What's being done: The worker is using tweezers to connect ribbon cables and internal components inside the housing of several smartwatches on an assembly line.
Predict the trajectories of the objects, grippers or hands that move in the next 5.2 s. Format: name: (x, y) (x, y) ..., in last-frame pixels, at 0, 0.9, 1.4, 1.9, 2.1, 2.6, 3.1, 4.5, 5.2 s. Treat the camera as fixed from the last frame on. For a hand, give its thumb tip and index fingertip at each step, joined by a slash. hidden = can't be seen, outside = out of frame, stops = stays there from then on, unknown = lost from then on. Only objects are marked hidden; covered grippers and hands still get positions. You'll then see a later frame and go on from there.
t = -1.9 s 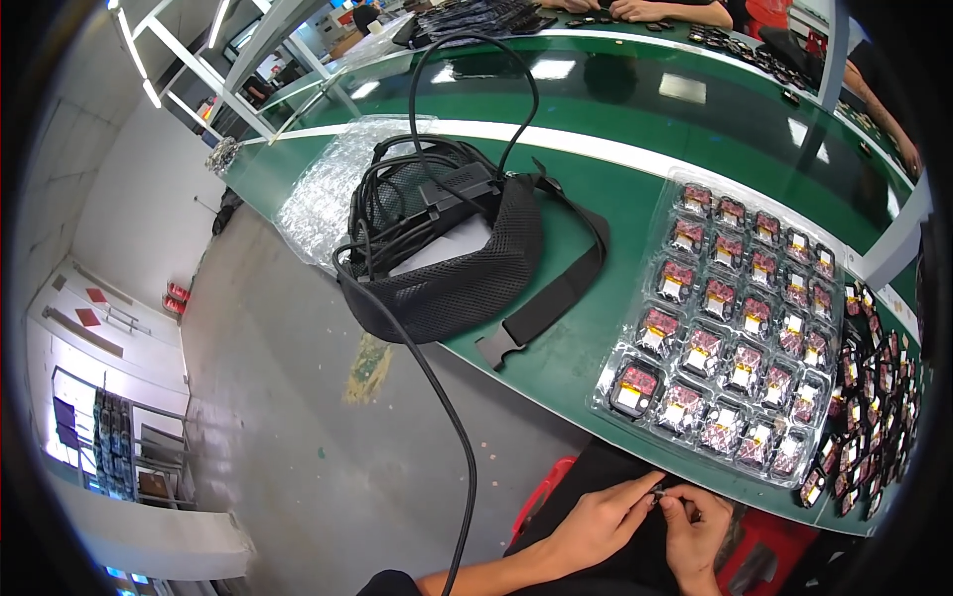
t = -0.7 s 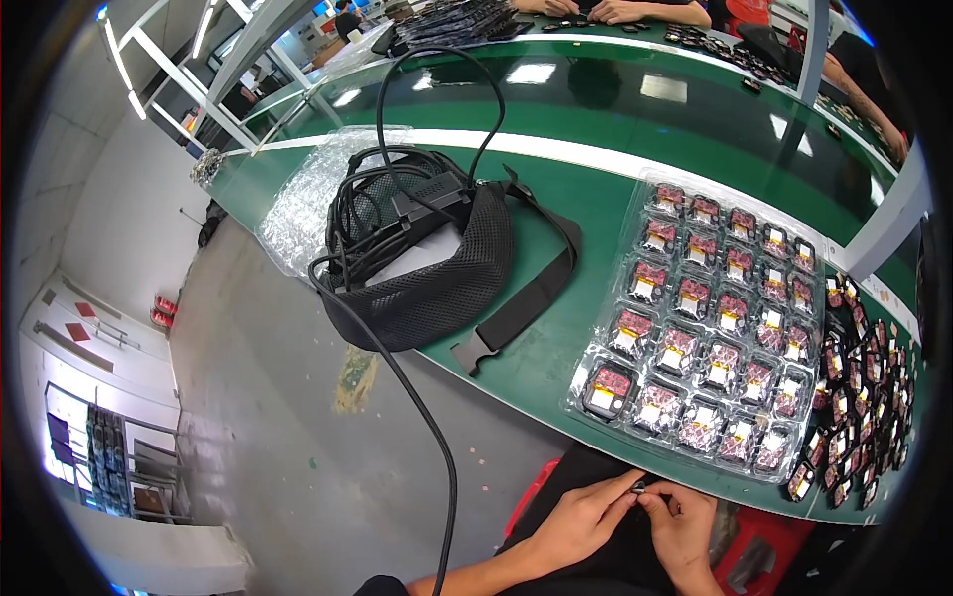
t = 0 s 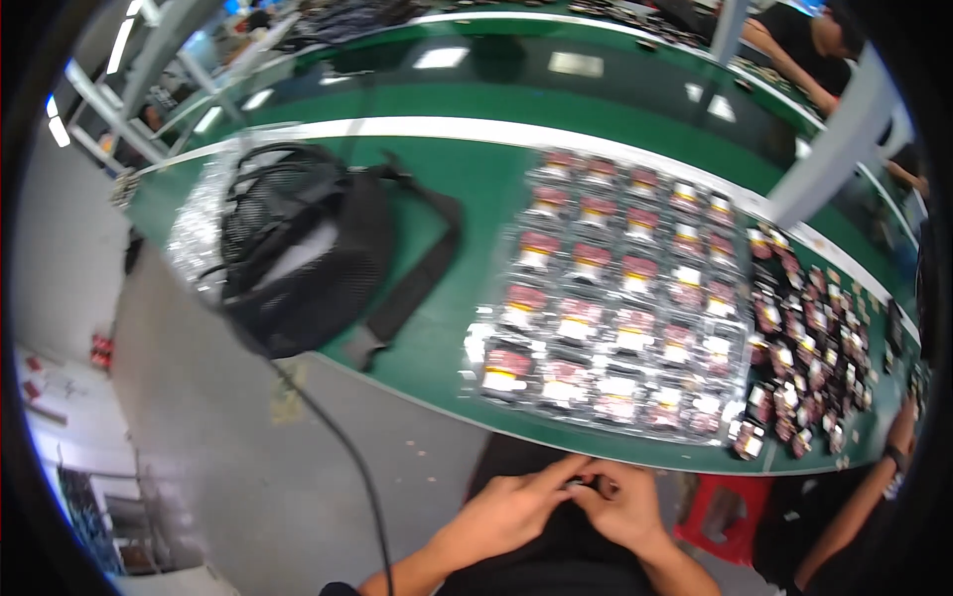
open smartwatch housing with red circuit board: (581, 483) (565, 479) (560, 488) (557, 489) (544, 506) (590, 530) (572, 510) (521, 471) (524, 477)
metal tweezers: hidden hidden hidden hidden hidden hidden hidden (595, 494) (569, 533)
left hand: (569, 497)/(581, 449) (558, 486)/(565, 459) (549, 480)/(562, 461) (550, 493)/(563, 461) (545, 512)/(556, 479) (587, 548)/(597, 496) (573, 550)/(583, 488) (476, 471)/(527, 448) (504, 498)/(527, 443)
right hand: (571, 489)/(581, 478) (578, 479)/(590, 482) (579, 487)/(576, 480) (594, 499)/(592, 481) (568, 517)/(572, 506) (614, 533)/(615, 520) (565, 519)/(555, 529) (646, 517)/(618, 507) (586, 531)/(566, 518)

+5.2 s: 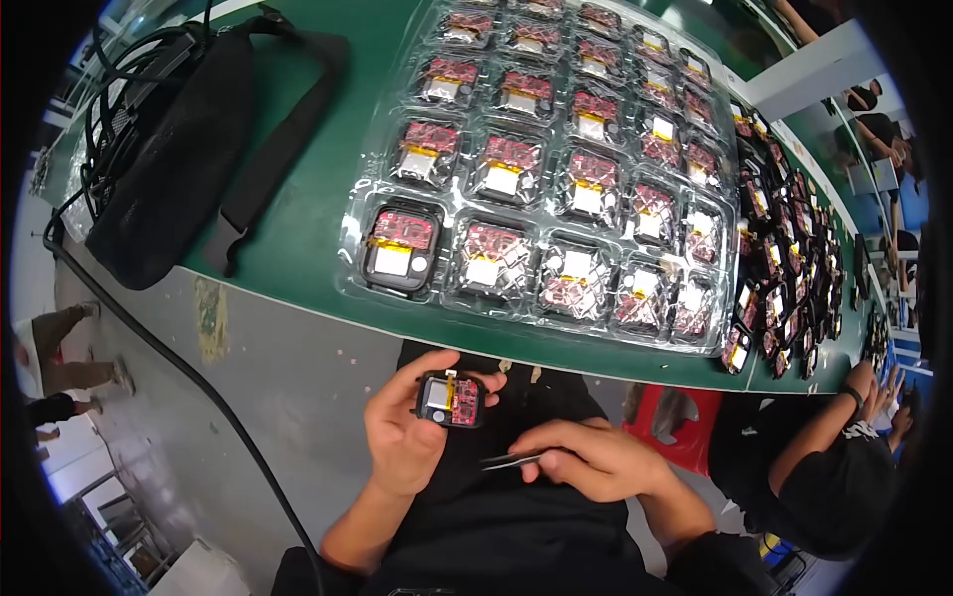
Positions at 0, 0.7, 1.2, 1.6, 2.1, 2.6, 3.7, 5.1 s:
open smartwatch housing with red circuit board: (451, 399) (473, 414) (476, 415) (477, 416) (476, 417) (484, 415) (486, 416) (500, 438)
metal tweezers: (518, 459) (508, 400) (513, 401) (517, 402) (518, 401) (522, 402) (527, 404) hidden
left hand: (426, 436)/(450, 350) (477, 446)/(465, 358) (482, 446)/(470, 359) (483, 451)/(472, 363) (486, 447)/(476, 362) (488, 442)/(480, 361) (498, 441)/(492, 363) (541, 473)/(485, 417)
right hand: (538, 456)/(512, 441) (536, 411)/(529, 387) (535, 413)/(534, 391) (538, 412)/(535, 394) (541, 412)/(539, 394) (542, 412)/(540, 394) (547, 415)/(547, 395) (596, 451)/(626, 408)

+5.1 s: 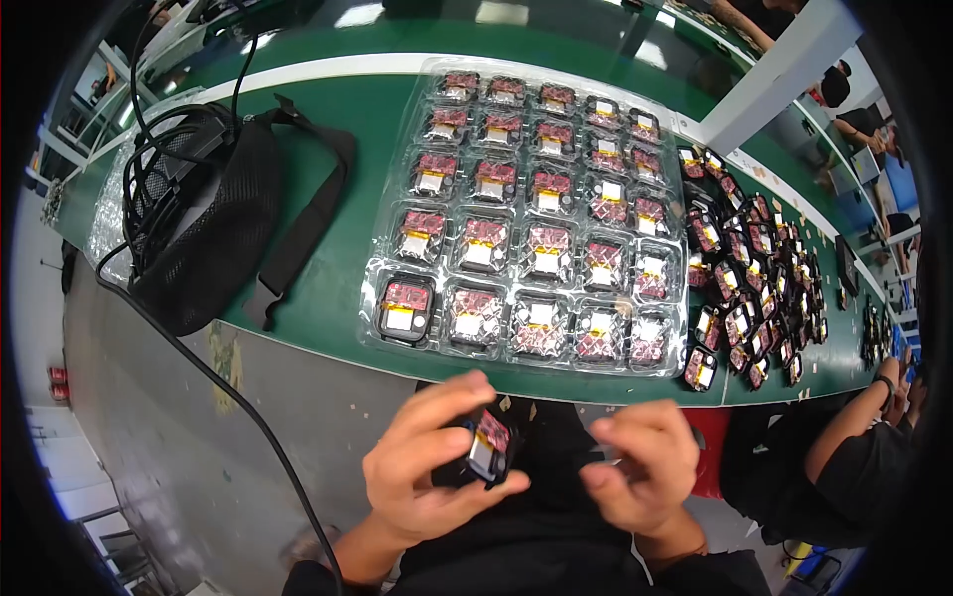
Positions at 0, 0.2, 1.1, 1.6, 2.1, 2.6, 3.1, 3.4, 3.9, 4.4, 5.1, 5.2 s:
open smartwatch housing with red circuit board: (488, 444) (478, 352) (473, 311) stops
open smartwatch housing with red circuit board: (700, 368) (700, 368) (659, 440) (532, 477) (507, 448) (510, 452) (522, 452) (519, 469) (511, 450) (540, 433) (543, 337) (539, 335)
open smartwatch housing with red circuit board: (706, 326) (706, 326) (706, 326) (706, 326) (706, 326) (706, 326) (706, 326) (706, 326) (706, 326) (706, 326) (704, 345) (703, 350)
metal tweezers: hidden hidden (651, 503) (576, 516) (538, 435) (537, 442) (540, 438) (588, 444) (593, 445) (716, 364) (710, 377) (710, 380)
left hand: (528, 480)/(475, 425) (510, 378)/(466, 346) (488, 401)/(466, 352) (507, 503)/(538, 429) (507, 491)/(491, 419) (516, 494)/(496, 428) (523, 491)/(507, 425) (520, 513)/(511, 437) (496, 447)/(515, 422) (524, 431)/(525, 416) (524, 370)/(531, 330) (517, 373)/(523, 339)
right hand: (577, 464)/(596, 424) (669, 405)/(694, 374) (635, 460)/(649, 459) (551, 485)/(547, 474) (559, 446)/(551, 421) (550, 451)/(544, 431) (556, 445)/(551, 431) (574, 453)/(583, 428) (582, 452)/(589, 429) (693, 381)/(719, 345) (690, 379)/(713, 360) (689, 379)/(712, 363)

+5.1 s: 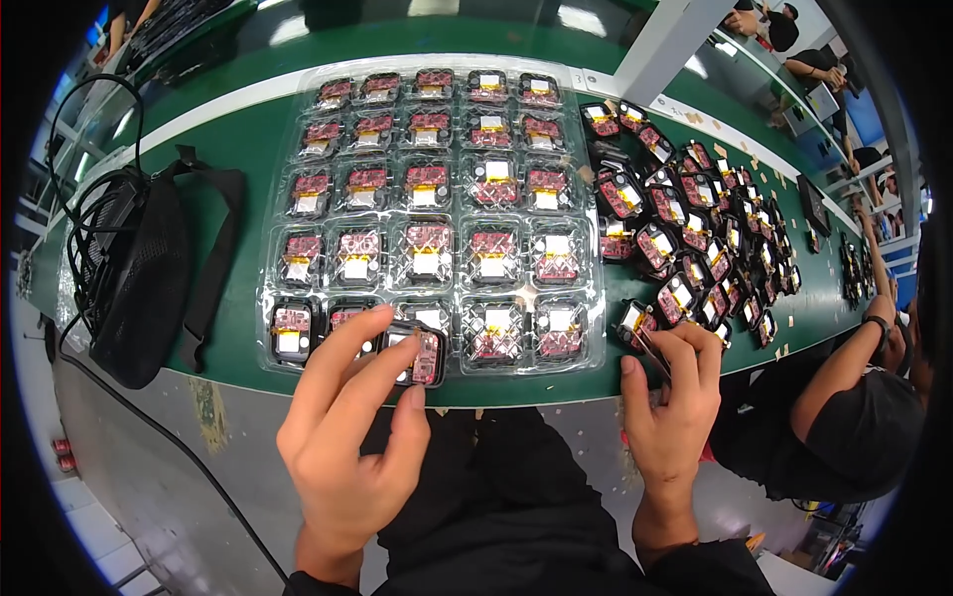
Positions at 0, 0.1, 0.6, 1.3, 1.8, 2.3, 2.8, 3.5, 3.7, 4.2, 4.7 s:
open smartwatch housing with red circuit board: (414, 355) (415, 351) (424, 340) (416, 333) stops
open smartwatch housing with red circuit board: (636, 323) (636, 328) (635, 354) (571, 398) (476, 469) (453, 468) (454, 468) (452, 471) (456, 469) (492, 426) (499, 338)
open smartwatch housing with red circuit board: (675, 298) (675, 298) (675, 298) (675, 298) (675, 298) (675, 298) (675, 298) (675, 298) (675, 298) (637, 337) (639, 344)
metal tweezers: (654, 355) (654, 358) (633, 400) (592, 465) (568, 486) (503, 449) (501, 446) (500, 446) (500, 445) (650, 360) (642, 368)
left hand: (415, 387)/(404, 347) (413, 389)/(401, 357) (441, 385)/(422, 371) (446, 378)/(427, 367) (504, 512)/(486, 416) (482, 517)/(463, 414) (485, 516)/(468, 415) (486, 511)/(470, 415) (490, 512)/(469, 417) (537, 462)/(494, 454) (514, 393)/(505, 369)
right hand: (631, 360)/(653, 336) (630, 360)/(653, 340) (623, 386)/(652, 370) (558, 430)/(595, 410) (503, 505)/(532, 449) (514, 456)/(514, 440) (515, 452)/(513, 438) (510, 452)/(514, 439) (514, 452)/(519, 438) (627, 362)/(647, 336) (621, 367)/(644, 348)

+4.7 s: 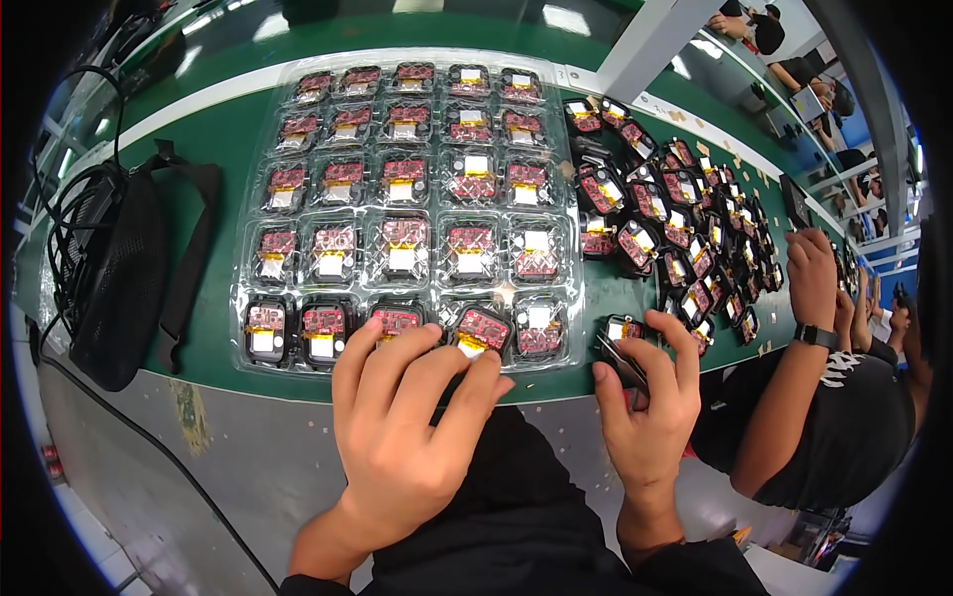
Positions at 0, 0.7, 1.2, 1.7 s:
open smartwatch housing with red circuit board: (622, 340) (569, 454) (463, 470) (451, 474)
metal tweezers: (625, 365) (598, 481) (508, 445) (502, 449)
left hand: (495, 390)/(486, 365) (548, 504)/(529, 429) (443, 512)/(464, 416) (431, 511)/(458, 417)
right hand: (604, 364)/(627, 344) (538, 492)/(593, 444) (513, 454)/(519, 432) (510, 454)/(514, 437)

